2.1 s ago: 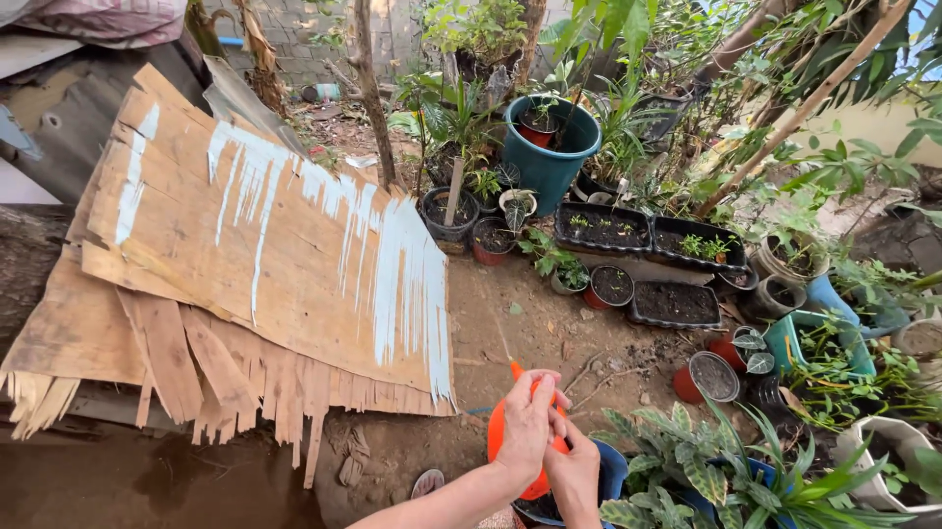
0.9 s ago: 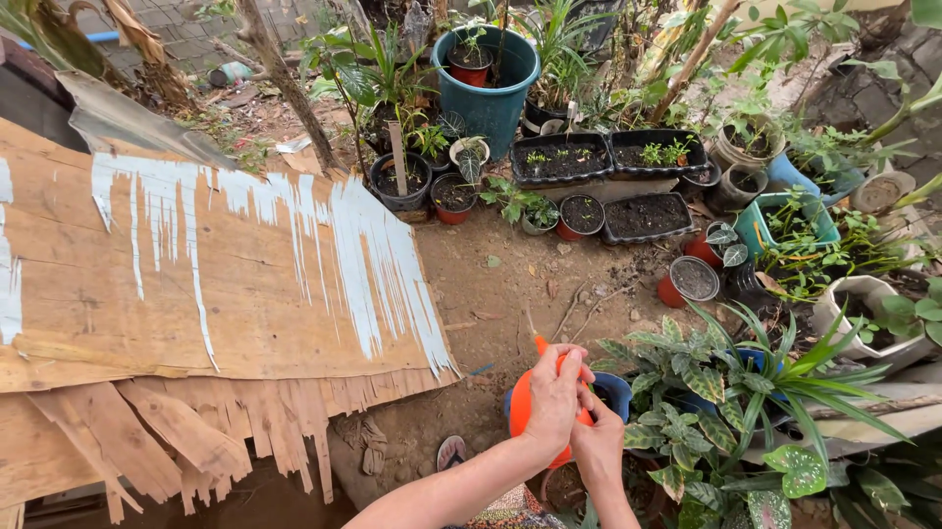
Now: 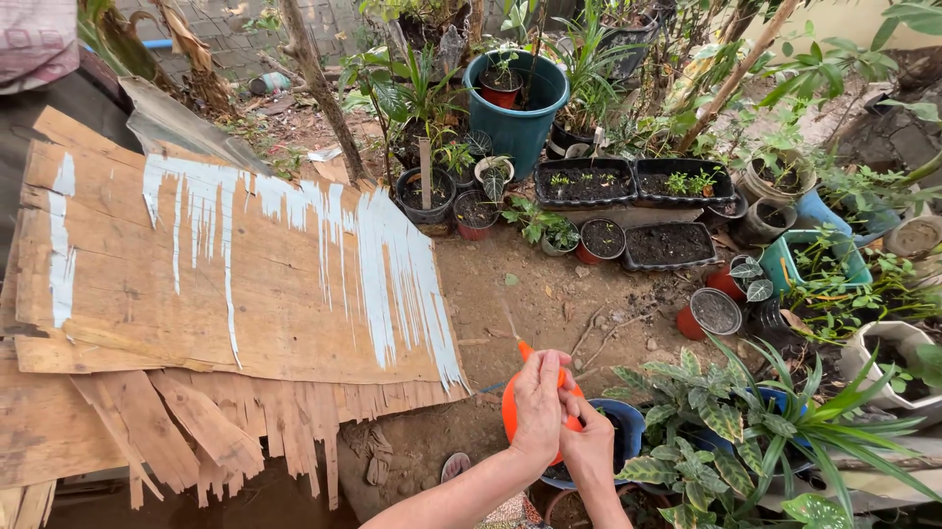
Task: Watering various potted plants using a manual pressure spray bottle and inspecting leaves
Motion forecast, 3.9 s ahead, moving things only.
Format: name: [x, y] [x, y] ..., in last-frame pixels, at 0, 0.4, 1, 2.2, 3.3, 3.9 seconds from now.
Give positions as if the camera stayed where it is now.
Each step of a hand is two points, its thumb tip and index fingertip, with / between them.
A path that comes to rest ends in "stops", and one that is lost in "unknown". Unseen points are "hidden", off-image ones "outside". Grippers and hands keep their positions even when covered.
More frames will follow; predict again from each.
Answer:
orange pressure spray bottle: [533, 414] [526, 396] [561, 419] [541, 423] [615, 413] [647, 432]
left hand: [549, 356]/[567, 364] [558, 336]/[577, 349] [579, 345]/[594, 362] [564, 350]/[574, 370] [698, 378]/[699, 405] [734, 400]/[732, 426]
right hand: [551, 416]/[557, 407] [548, 408]/[556, 404] [557, 405]/[576, 379] [548, 396]/[552, 386] [634, 420]/[644, 414] [656, 440]/[669, 433]

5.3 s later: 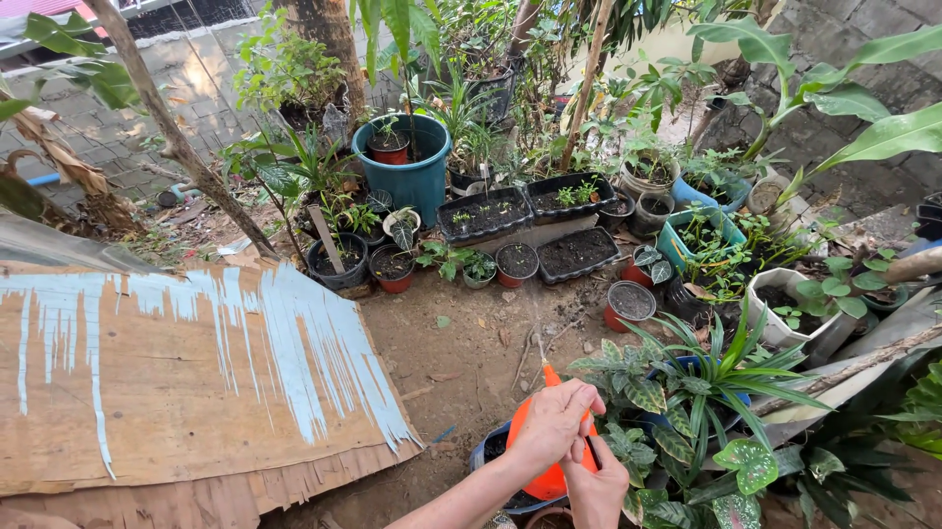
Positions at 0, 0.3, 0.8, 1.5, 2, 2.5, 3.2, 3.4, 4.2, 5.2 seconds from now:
orange pressure spray bottle: [543, 445] [540, 441] [542, 439] [549, 425] [566, 351] [562, 352] [616, 355] [618, 362] [591, 399] [541, 485]
left hand: [590, 388]/[597, 415] [574, 385]/[584, 408] [578, 385]/[589, 410] [587, 370]/[596, 394] [615, 312]/[625, 336] [623, 310]/[631, 335] [703, 329]/[704, 353] [711, 333]/[710, 358] [664, 350]/[665, 376] [599, 423]/[599, 445]
right hand: [560, 448]/[570, 443] [551, 445]/[559, 436] [554, 446]/[561, 437] [561, 432]/[569, 428] [584, 368]/[596, 380] [585, 368]/[595, 370] [639, 380]/[649, 382] [645, 385]/[654, 390] [617, 408]/[626, 409] [557, 474]/[564, 479]

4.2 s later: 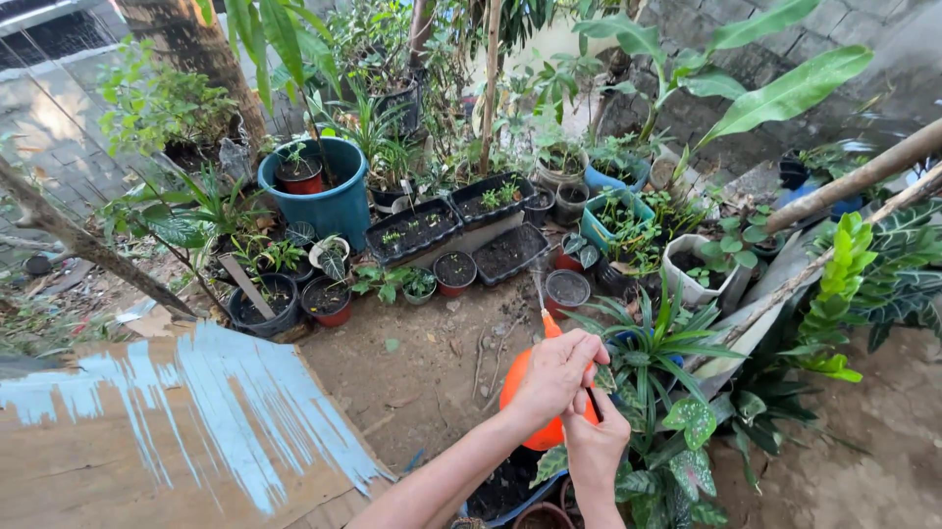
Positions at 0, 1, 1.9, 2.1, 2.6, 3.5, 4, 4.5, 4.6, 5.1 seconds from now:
orange pressure spray bottle: [539, 398] [507, 492] [502, 479] [496, 478] [492, 479] [553, 475] [571, 448] [572, 451] [572, 447] [562, 412]
left hand: [594, 340]/[600, 363] [550, 418]/[554, 440] [548, 415]/[553, 439] [542, 413]/[547, 435] [547, 386]/[556, 418] [607, 395]/[610, 418] [641, 379]/[643, 405] [614, 379]/[617, 401] [621, 374]/[625, 396] [618, 333]/[622, 357]
right hand: [564, 401]/[572, 400] [521, 477]/[528, 480] [522, 476]/[527, 480] [513, 475]/[521, 468] [501, 482]/[512, 466] [565, 463]/[570, 457] [579, 446]/[585, 435] [584, 432]/[589, 426] [581, 434]/[586, 429] [568, 403]/[577, 391]

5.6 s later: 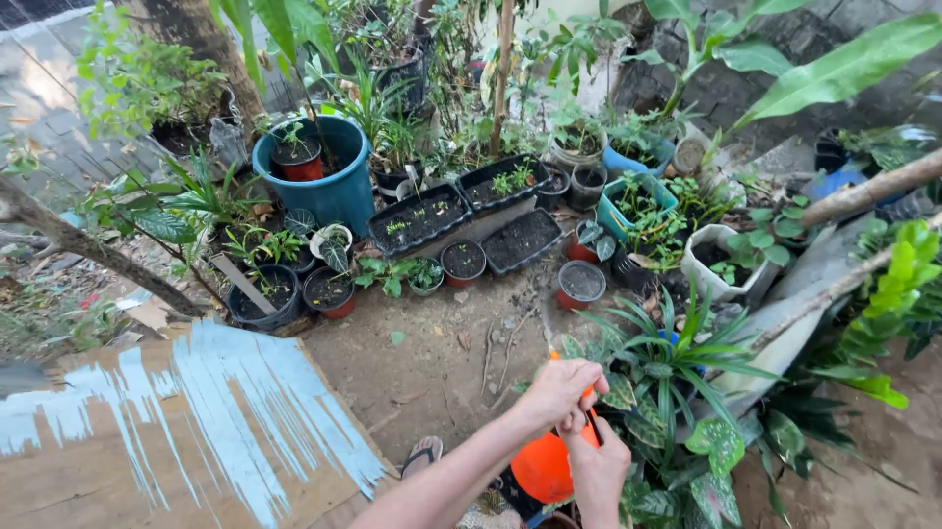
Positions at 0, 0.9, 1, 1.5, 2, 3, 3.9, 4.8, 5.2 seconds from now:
orange pressure spray bottle: [553, 454] [539, 469] [550, 481] [590, 512] [547, 435] [500, 352] [481, 254] [483, 247] [488, 258]
left hand: [596, 368]/[599, 391] [566, 377]/[580, 399] [582, 387]/[594, 410] [631, 405]/[640, 429] [586, 358]/[592, 378] [541, 293]/[543, 309] [524, 214]/[526, 231] [526, 196]/[523, 215] [530, 191]/[527, 214]
right hand: [568, 420]/[572, 424] [552, 441]/[560, 447] [564, 452]/[568, 447] [601, 466]/[609, 475] [560, 418]/[579, 405] [514, 363]/[526, 360] [513, 253]/[500, 256] [483, 264]/[493, 268] [493, 271]/[507, 268]

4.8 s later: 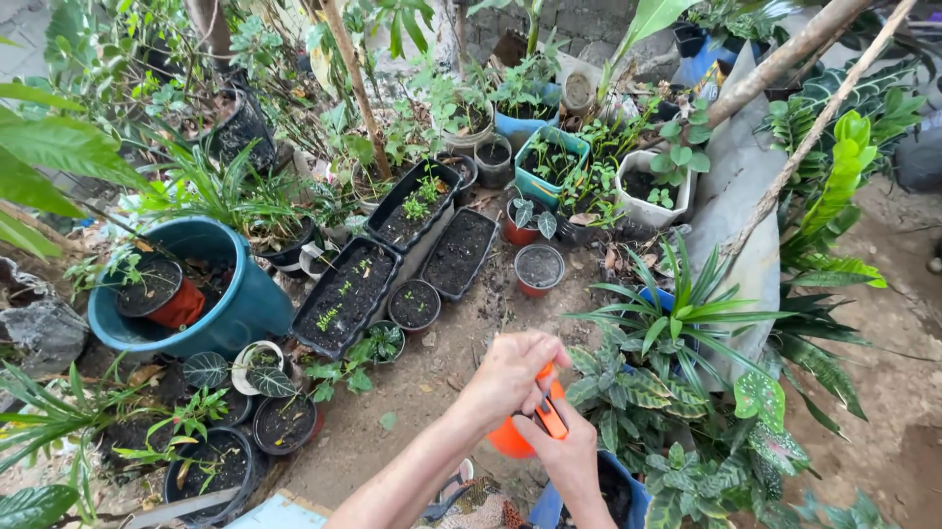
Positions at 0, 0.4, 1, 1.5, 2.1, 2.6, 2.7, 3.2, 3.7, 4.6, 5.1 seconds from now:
orange pressure spray bottle: [523, 416] [539, 430] [544, 443] [545, 453] [526, 449] [520, 431] [517, 429] [527, 433] [541, 387] [541, 347] [558, 336]
left hand: [554, 340]/[562, 365] [566, 343]/[575, 372] [618, 357]/[621, 388] [568, 378]/[573, 401] [553, 360]/[562, 387] [539, 357]/[548, 381] [542, 352]/[551, 378] [549, 362]/[556, 386] [581, 290]/[586, 318] [566, 258]/[571, 280] [585, 259]/[589, 278]
right hand: [522, 420]/[533, 413] [536, 418]/[544, 399] [545, 438]/[553, 417] [545, 429]/[557, 407] [524, 437]/[540, 408] [516, 430]/[524, 420] [514, 436]/[522, 426] [526, 419]/[536, 394] [536, 382]/[546, 364] [539, 339]/[544, 334] [596, 310]/[575, 324]

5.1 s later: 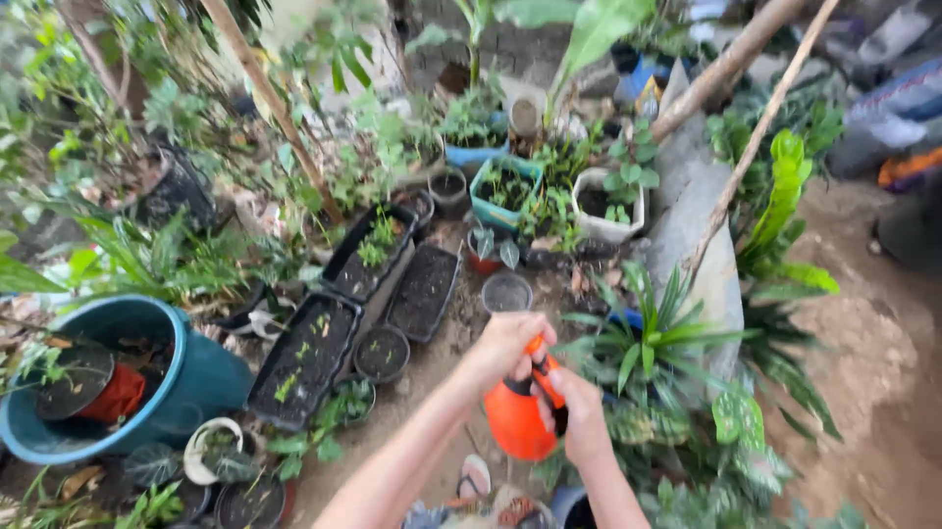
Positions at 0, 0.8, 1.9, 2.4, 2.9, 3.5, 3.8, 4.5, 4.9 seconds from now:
orange pressure spray bottle: [523, 410] [431, 447] [406, 460] [439, 461] [433, 454] [441, 486] [443, 492] [447, 491] [470, 488]
left hand: [541, 321]/[547, 341] [483, 352]/[487, 377] [441, 367]/[458, 369] [466, 368]/[480, 372] [447, 367]/[462, 372] [456, 385]/[470, 390] [452, 390]/[468, 395] [455, 394]/[468, 399] [488, 392]/[501, 397]
right hand: [560, 375]/[539, 390] [478, 405]/[465, 424] [449, 416]/[436, 433] [475, 412]/[463, 432] [462, 411]/[454, 437] [468, 429]/[455, 448] [467, 432]/[456, 456] [472, 435]/[461, 459] [500, 437]/[484, 457]

